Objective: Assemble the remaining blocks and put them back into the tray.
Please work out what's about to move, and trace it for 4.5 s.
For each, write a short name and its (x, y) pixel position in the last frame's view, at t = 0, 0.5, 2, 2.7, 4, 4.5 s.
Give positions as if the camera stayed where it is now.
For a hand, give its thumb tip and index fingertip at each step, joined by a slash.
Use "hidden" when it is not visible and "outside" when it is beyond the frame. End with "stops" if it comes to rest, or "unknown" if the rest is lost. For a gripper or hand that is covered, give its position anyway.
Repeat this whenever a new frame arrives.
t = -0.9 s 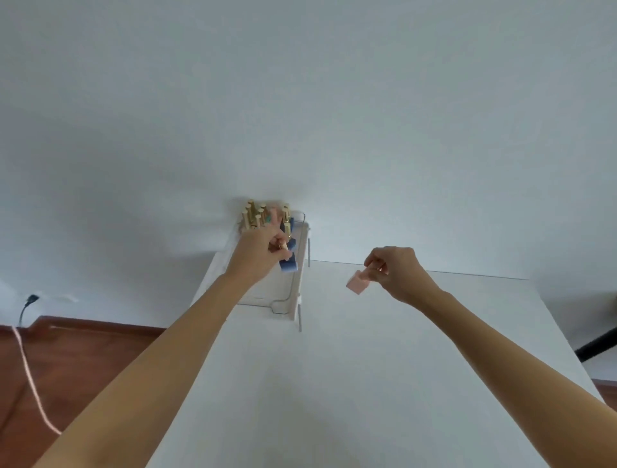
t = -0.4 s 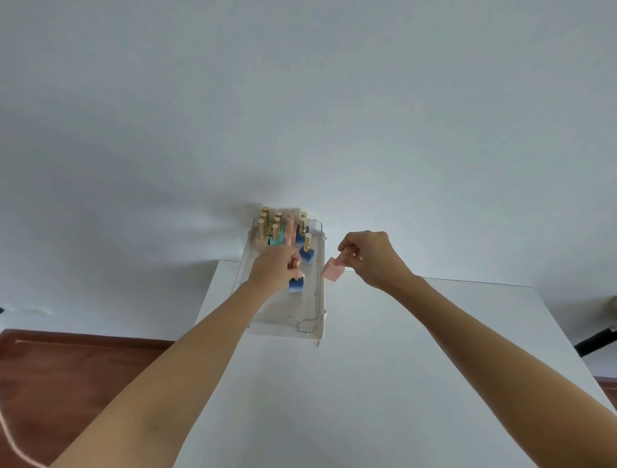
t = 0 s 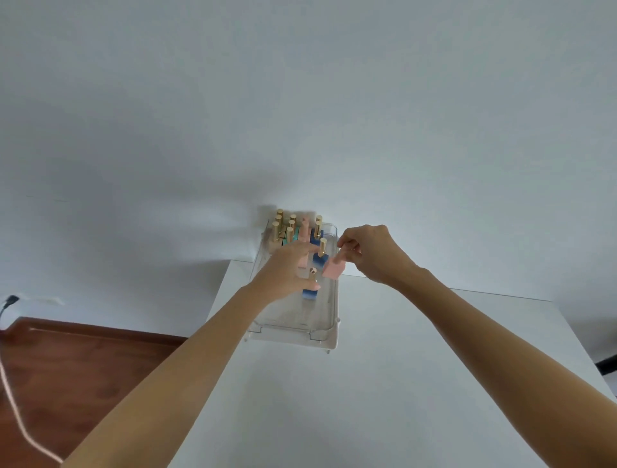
blue nail polish bottle with gold cap: (310, 287) (310, 287) (319, 254) (317, 249) stops
pink nail polish bottle: (335, 265) (303, 245) stops
pink nail polish bottle: (303, 259) (282, 263) (303, 254) stops
blue nail polish bottle with gold cap: (321, 255) (320, 254) (319, 233) stops
left hand: (319, 285)/(317, 250) (285, 274)/(288, 256) (301, 258)/(304, 234) (284, 243)/(278, 223) (292, 263)/(282, 245) (283, 263)/(271, 235)
right hand: (349, 250)/(344, 247) (323, 254)/(311, 242) (315, 261)/(329, 254) (317, 254)/(328, 249) (322, 253)/(328, 250) (323, 251)/(329, 244)

